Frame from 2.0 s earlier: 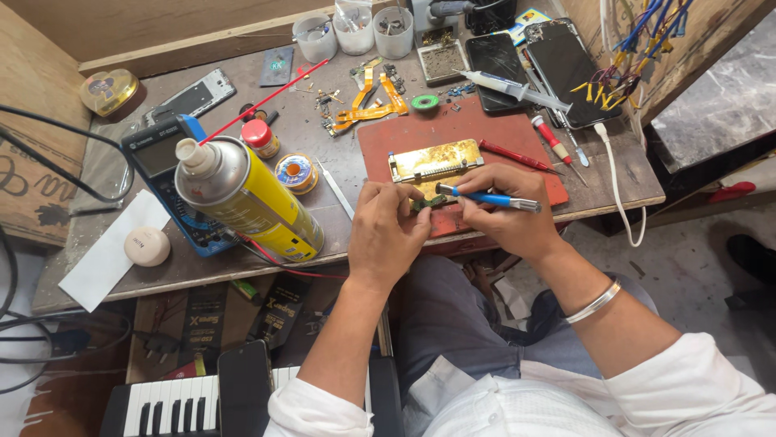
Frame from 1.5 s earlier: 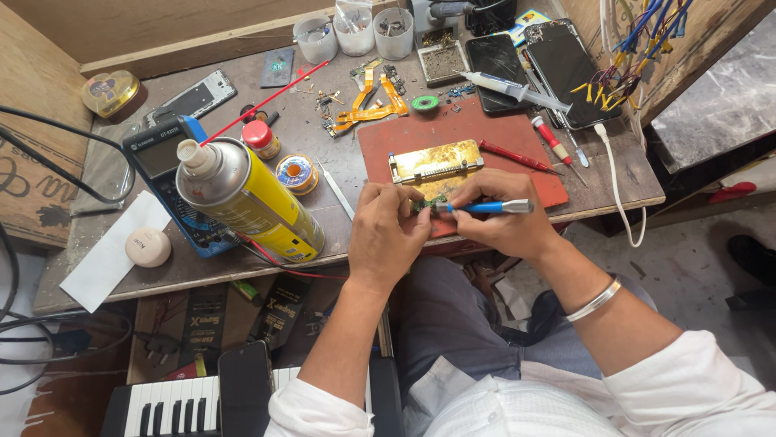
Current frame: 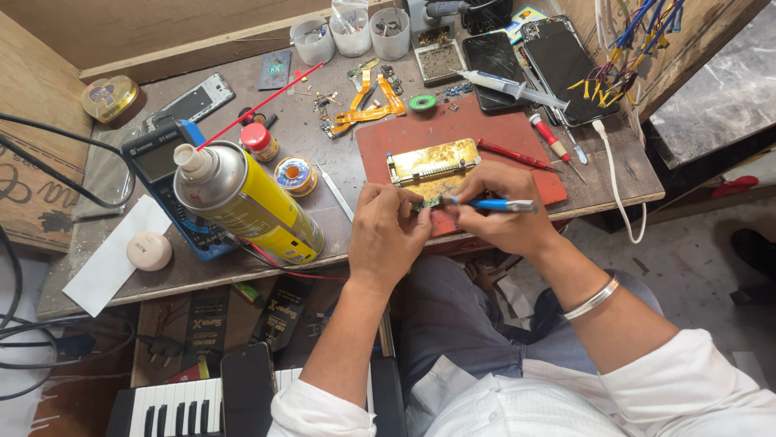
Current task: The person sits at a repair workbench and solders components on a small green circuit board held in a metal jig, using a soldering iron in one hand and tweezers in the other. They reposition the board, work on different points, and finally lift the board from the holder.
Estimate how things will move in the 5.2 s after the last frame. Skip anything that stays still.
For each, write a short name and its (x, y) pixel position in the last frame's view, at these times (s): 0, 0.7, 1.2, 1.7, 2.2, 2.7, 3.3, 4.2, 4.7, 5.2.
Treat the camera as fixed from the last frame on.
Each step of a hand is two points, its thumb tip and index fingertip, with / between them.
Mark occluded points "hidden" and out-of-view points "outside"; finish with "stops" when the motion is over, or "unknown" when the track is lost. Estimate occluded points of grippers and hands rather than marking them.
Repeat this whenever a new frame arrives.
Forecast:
blue-handled cleaning brush: (490, 204) (496, 199) (501, 193) (496, 195) (499, 183) (446, 78) (413, 60) (441, 80) (485, 194) (481, 209)
left hand: (425, 211)/(413, 202) (424, 210)/(413, 201) (421, 208)/(404, 198) (425, 207)/(413, 197) (408, 203)/(391, 218) (280, 155)/(191, 125) (273, 153)/(207, 128) (277, 163)/(178, 133) (427, 204)/(425, 181) (430, 211)/(420, 195)
right hand: (463, 209)/(470, 200) (466, 200)/(473, 193) (476, 191)/(477, 186) (469, 192)/(470, 184) (470, 183)/(477, 171) (425, 82)/(421, 70) (396, 55)/(388, 61) (432, 82)/(426, 84) (462, 199)/(466, 187) (457, 209)/(462, 196)

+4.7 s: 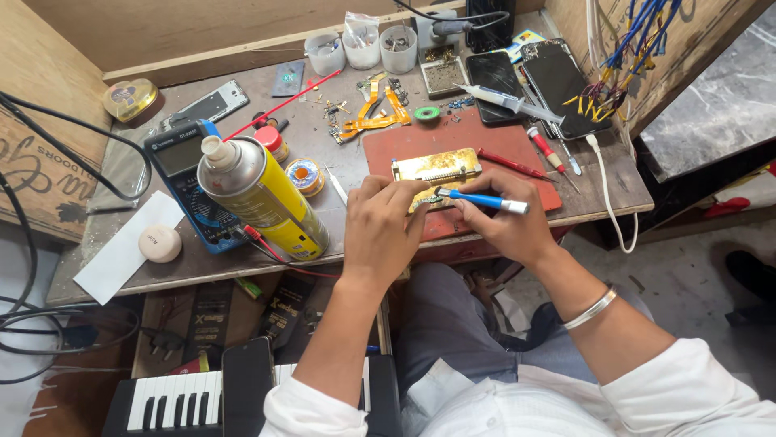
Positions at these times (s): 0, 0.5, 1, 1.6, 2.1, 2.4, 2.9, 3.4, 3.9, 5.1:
blue-handled cleaning brush: (483, 200) (478, 214) (473, 219) (479, 209) (476, 213) (481, 207) (481, 203) (477, 206) (478, 210) (486, 204)
left hand: (427, 207)/(426, 185) (430, 215)/(421, 199) (437, 221)/(421, 218) (435, 218)/(420, 220) stops

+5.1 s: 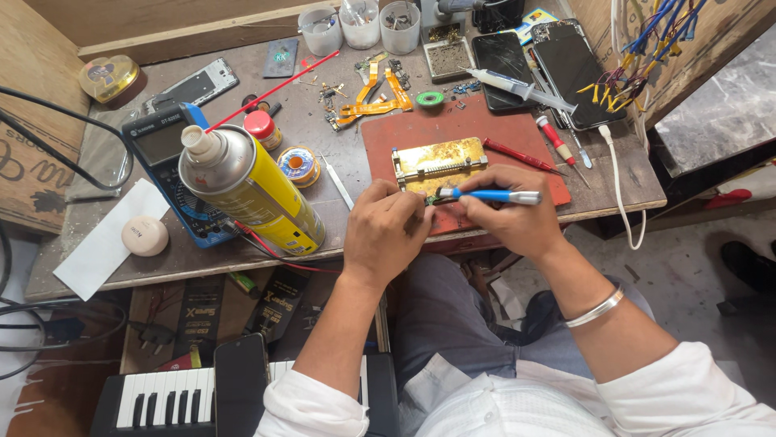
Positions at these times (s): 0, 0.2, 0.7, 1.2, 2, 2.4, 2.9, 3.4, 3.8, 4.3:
blue-handled cleaning brush: (489, 195) (490, 199) (484, 209) (486, 209) (485, 207) (492, 197) (493, 196) (495, 199) (497, 181) (492, 183)
right hand: (463, 204)/(465, 193) (461, 203)/(465, 193) (461, 205)/(465, 196) (463, 204)/(465, 195) (461, 205)/(462, 196) (465, 199)/(466, 191) (465, 201)/(470, 191) (467, 203)/(472, 195) (474, 179)/(483, 168) (469, 181)/(478, 172)

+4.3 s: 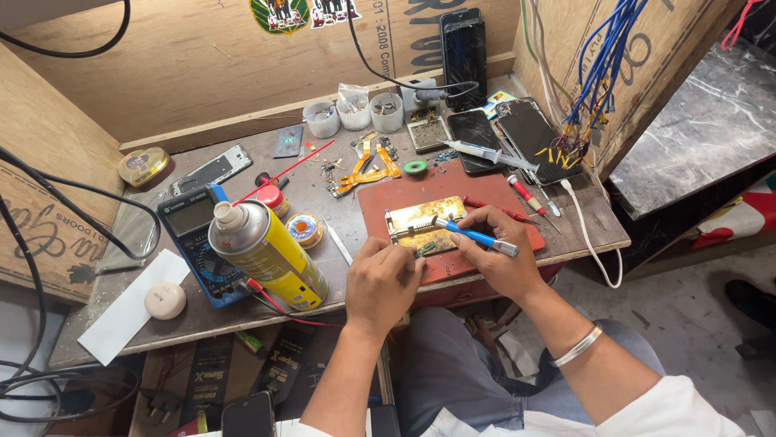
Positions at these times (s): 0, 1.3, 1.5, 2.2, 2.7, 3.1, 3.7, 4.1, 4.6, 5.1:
blue-handled cleaning brush: (477, 237) (475, 239) (475, 240) (482, 242) (476, 257) (472, 252) (471, 251) (474, 249) (473, 249) (478, 254)
left hand: (422, 263)/(411, 265) (419, 262)/(416, 256) (421, 264)/(420, 251) (423, 263)/(417, 248) (425, 264)/(415, 248) (423, 264)/(413, 250) (423, 264)/(413, 254) stops
right hand: (456, 236)/(463, 228) (454, 240)/(460, 231) (454, 241)/(461, 232) (461, 239)/(466, 230) (449, 257)/(453, 252) (450, 254)/(454, 248) (451, 255)/(452, 247) (452, 251)/(454, 245) stops

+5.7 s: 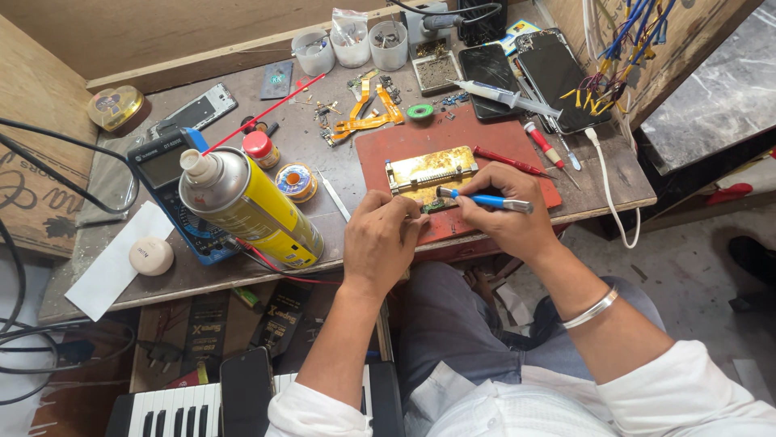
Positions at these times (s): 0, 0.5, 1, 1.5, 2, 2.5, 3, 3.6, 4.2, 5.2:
blue-handled cleaning brush: (485, 200) (486, 200) (486, 203) (482, 202) (488, 205) (485, 202) (479, 216) stops
right hand: (461, 204)/(469, 198) (461, 203)/(469, 198) (460, 205)/(470, 200) (458, 205)/(467, 198) (459, 206)/(469, 199) (458, 205)/(463, 198) (452, 219)/(458, 210) (450, 215)/(456, 207) stops

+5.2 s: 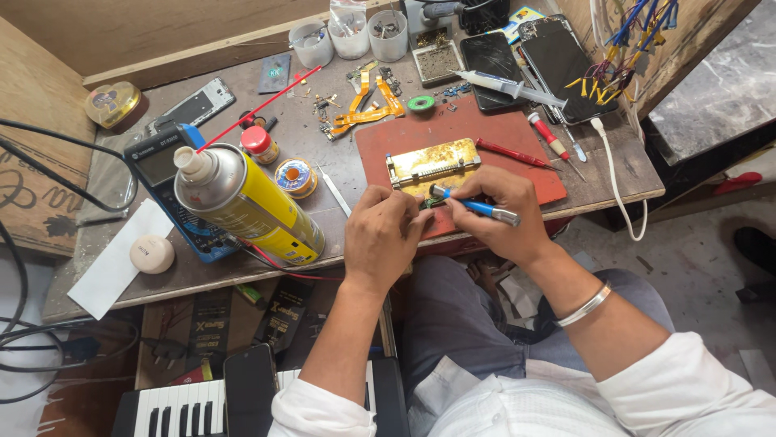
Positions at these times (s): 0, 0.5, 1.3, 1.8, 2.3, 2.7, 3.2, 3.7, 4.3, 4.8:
blue-handled cleaning brush: (477, 208) (478, 212) (485, 211) (489, 206) (494, 201) (493, 204) (487, 206) (490, 202) (485, 208) (487, 209)
left hand: (430, 213)/(413, 214) (428, 213)/(410, 215) (429, 213)/(412, 214) (429, 212)/(412, 212) (422, 208)/(410, 200) (428, 215)/(416, 206) (424, 211)/(417, 209) (429, 214)/(425, 202) (428, 214)/(414, 214) (430, 216)/(410, 215)
right hand: (450, 207)/(460, 199) (454, 206)/(464, 199) (458, 206)/(470, 202) (467, 194)/(479, 194) (469, 190)/(481, 191) (467, 195)/(476, 195) (464, 202)/(469, 195) (465, 194)/(470, 191) (459, 203)/(467, 198) (460, 204)/(470, 200)

